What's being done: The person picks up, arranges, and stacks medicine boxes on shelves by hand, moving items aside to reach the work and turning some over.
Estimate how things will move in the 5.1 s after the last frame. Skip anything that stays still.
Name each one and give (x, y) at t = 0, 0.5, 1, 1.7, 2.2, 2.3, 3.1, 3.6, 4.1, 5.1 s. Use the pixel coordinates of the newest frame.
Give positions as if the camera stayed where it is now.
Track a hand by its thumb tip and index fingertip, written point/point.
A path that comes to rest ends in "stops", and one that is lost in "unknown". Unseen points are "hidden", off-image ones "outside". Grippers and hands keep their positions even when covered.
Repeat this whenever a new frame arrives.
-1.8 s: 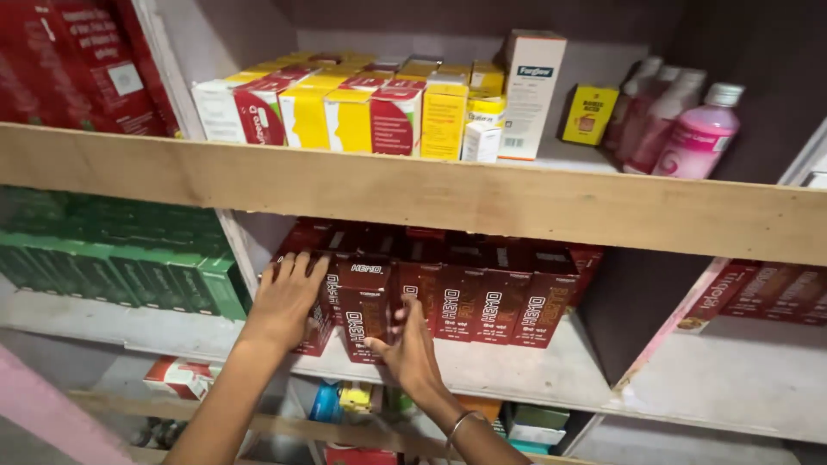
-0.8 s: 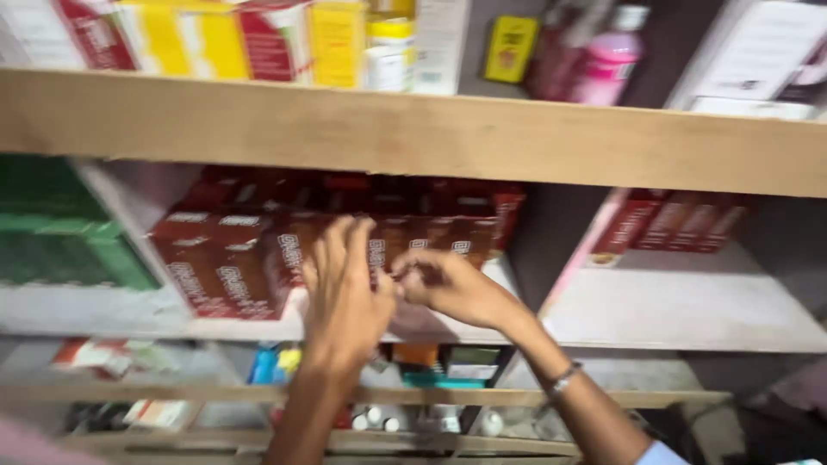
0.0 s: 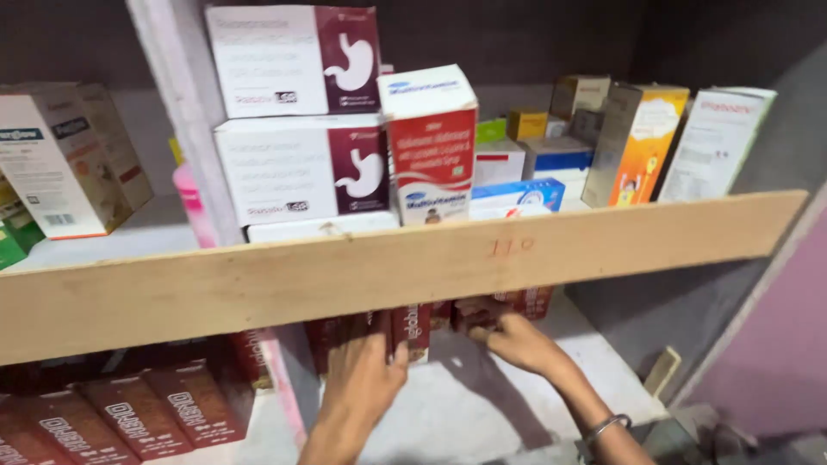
red iglobin box: (381, 325) (377, 348) (383, 328) (374, 420) outside outside (44, 437) outside outside outside
red iglobin box: (413, 331) (411, 339) (422, 319) (419, 408) outside outside (92, 426) outside outside outside
left hand: (404, 349)/(392, 328) (377, 318)/(375, 279) (368, 352)/(384, 294) (343, 453)/(359, 388) outside outside outside outside outside (400, 362)/(380, 328)
right hand: (472, 334)/(462, 313) (416, 329)/(415, 307) (421, 336)/(422, 299) (422, 438)/(414, 380) outside outside outside/(139, 407) outside/(6, 442) outside/(77, 423) (464, 375)/(457, 330)

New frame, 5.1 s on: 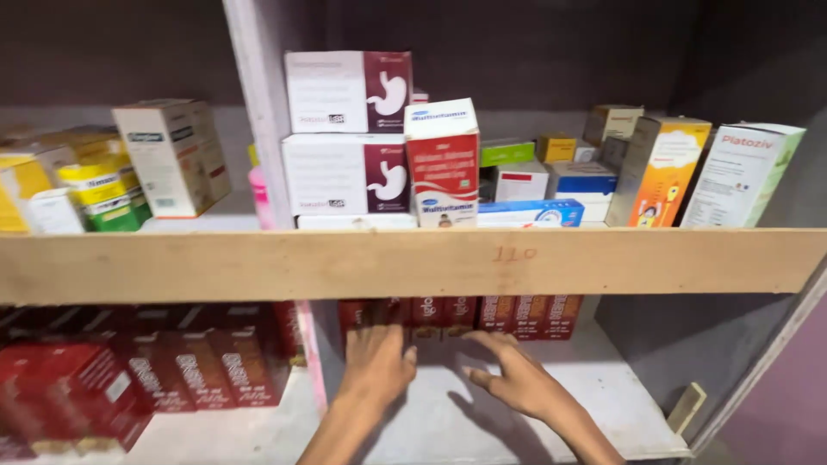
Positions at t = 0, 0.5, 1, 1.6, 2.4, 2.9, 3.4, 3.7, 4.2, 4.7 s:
red iglobin box: (426, 316) hidden hidden (457, 330) outside (124, 460) (133, 398) (144, 393) (118, 388) (132, 375)
red iglobin box: (459, 316) hidden hidden (481, 330) outside outside (182, 410) (177, 393) (191, 380) (212, 385)
left hand: (412, 356)/(397, 324) (420, 306)/(415, 264) (419, 313)/(416, 268) (436, 349)/(450, 298) outside/(283, 433) outside/(132, 385) (107, 409)/(141, 327) (111, 404)/(149, 327) (124, 389)/(132, 319) (132, 373)/(139, 325)
right hand: (468, 374)/(467, 334) (465, 318)/(470, 293) (466, 320)/(468, 290) (475, 357)/(479, 303) outside/(304, 417) outside/(129, 408) (175, 426)/(168, 344) (152, 411)/(176, 335) (181, 415)/(237, 349) (179, 425)/(208, 413)

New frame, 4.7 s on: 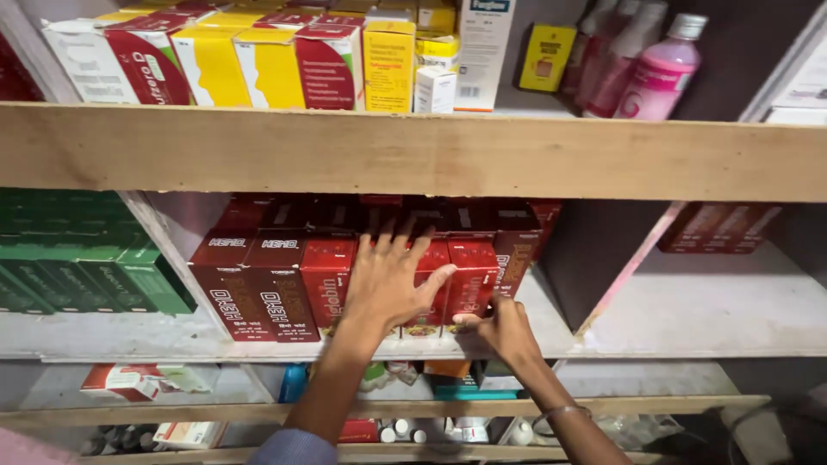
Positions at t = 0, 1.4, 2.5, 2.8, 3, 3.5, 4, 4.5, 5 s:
red iglobin box: hidden hidden hidden (636, 202) (643, 239) (686, 288) (579, 298) (508, 287) (512, 294)
red iglobin box: hidden hidden hidden (645, 202) (693, 243) (739, 293) (643, 314) (592, 286) (541, 262)
left hand: (451, 268)/(424, 223) (666, 228)/(656, 216) (629, 202)/(623, 181) (639, 204)/(657, 155) (631, 237)/(645, 180) (673, 297)/(704, 226) (582, 316)/(591, 237) (513, 288)/(513, 217) (500, 313)/(511, 233)
right hand: (457, 317)/(469, 308) (713, 261)/(698, 240) (629, 233)/(624, 201) (671, 228)/(664, 186) (715, 247)/(700, 198) (755, 306)/(738, 242) (664, 324)/(645, 251) (615, 300)/(600, 236) (561, 257)/(556, 236)

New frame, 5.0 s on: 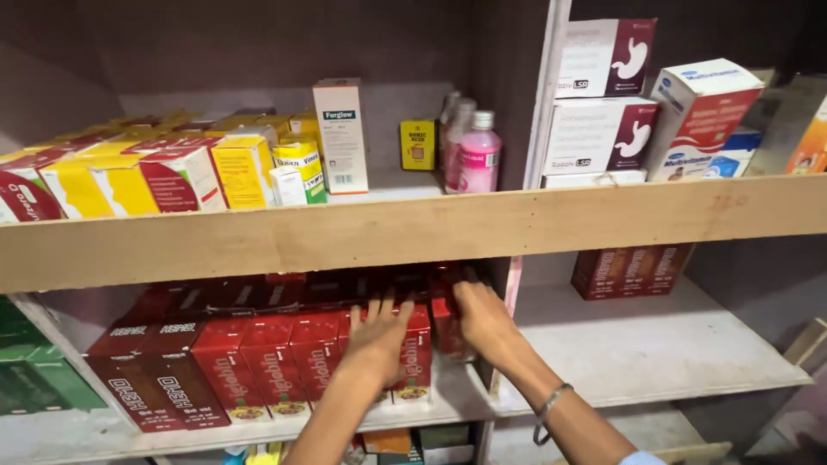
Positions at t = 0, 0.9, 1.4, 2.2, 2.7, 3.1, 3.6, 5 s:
maroon Hemo Forte box: (598, 275) (598, 275) (598, 275) (598, 275) (598, 275) (625, 281) hidden (553, 365)
maroon Hemo Forte box: (631, 271) (631, 271) (631, 271) (631, 271) (631, 271) (648, 279) hidden (596, 365)
maroon Hemo Forte box: (664, 269) (664, 269) (664, 269) (664, 269) (664, 269) (679, 275) hidden (663, 367)
left hand: (399, 375)/(407, 297) (393, 375)/(406, 293) (397, 375)/(406, 294) (526, 361)/(525, 309) (604, 297)/(576, 280) (633, 258)/(617, 236) (596, 273)/(579, 255) (589, 390)/(568, 371)
right hand: (463, 314)/(457, 294) (448, 314)/(431, 256) (448, 343)/(434, 266) (510, 377)/(495, 334) (680, 307)/(668, 281) (681, 266)/(682, 237) (672, 295)/(676, 275) (646, 401)/(641, 368)

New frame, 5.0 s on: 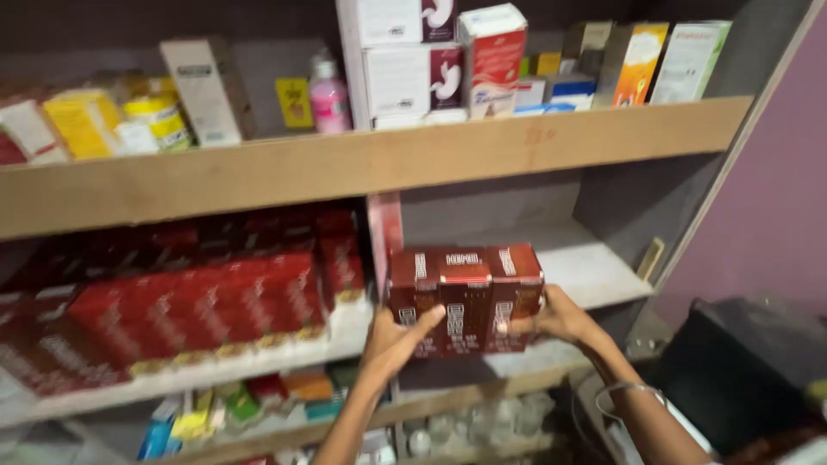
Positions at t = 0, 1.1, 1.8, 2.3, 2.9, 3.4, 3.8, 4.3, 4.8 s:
maroon Hemo Forte box: (413, 300) (338, 287) (332, 293) (334, 276) stops
maroon Hemo Forte box: (464, 301) (386, 300) (372, 306) (374, 301) (119, 290) (112, 300) (77, 302) (108, 314) (126, 273)
maroon Hemo Forte box: (514, 297) (434, 293) (419, 296) (425, 302) (208, 294) (202, 308) (177, 305) (176, 317) (180, 264)
left hand: (439, 317)/(432, 306) (358, 311)/(305, 275) (336, 322)/(328, 326) (371, 315)/(343, 314) (130, 294)/(150, 303) (119, 307)/(108, 316) (97, 308)/(116, 336) (129, 301)/(124, 346) (124, 250)/(119, 272)
right hand: (505, 328)/(509, 303) (415, 319)/(434, 292) (402, 325)/(426, 294) (406, 327)/(426, 305) (200, 298)/(235, 282) (194, 316)/(248, 324) (185, 293)/(237, 332) (186, 292)/(228, 335) (194, 226)/(220, 252)

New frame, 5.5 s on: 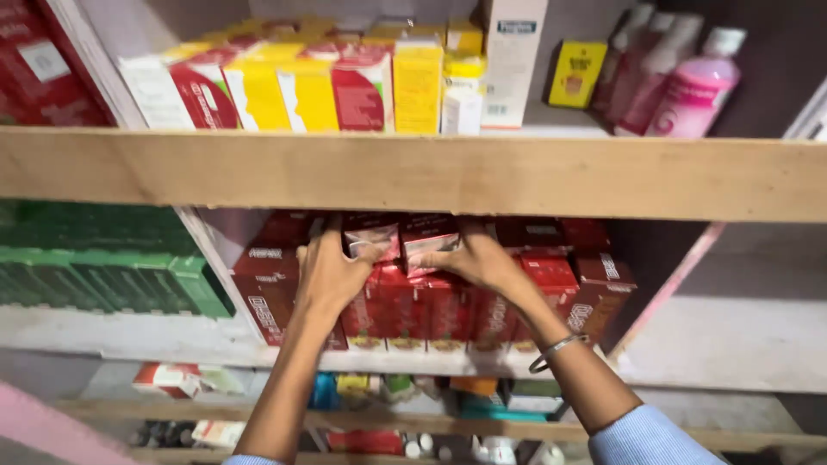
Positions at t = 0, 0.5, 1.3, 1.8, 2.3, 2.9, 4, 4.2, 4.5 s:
maroon Hemo Forte box: (372, 240) (315, 230) hidden hidden (280, 206) hidden hidden hidden hidden
maroon Hemo Forte box: (430, 244) (373, 238) (351, 226) (338, 215) (322, 200) hidden hidden hidden hidden
red and white medicine box: hidden hidden hidden hidden hidden (726, 248) (616, 245) (605, 244) (757, 259)
left hand: (379, 244)/(347, 228) (320, 226)/(317, 216) (303, 221)/(292, 210) (323, 197)/(307, 177) (385, 230)/(362, 201) (822, 359)/(810, 322) (663, 201)/(642, 181) (665, 208)/(649, 189) (790, 246)/(748, 216)
right hand: (425, 261)/(438, 222) (383, 216)/(385, 196) (365, 217)/(368, 205) (325, 191)/(357, 178) (391, 220)/(402, 184) (807, 321)/(796, 306) (813, 261)/(792, 243) (825, 267)/(804, 243) (807, 308)/outside

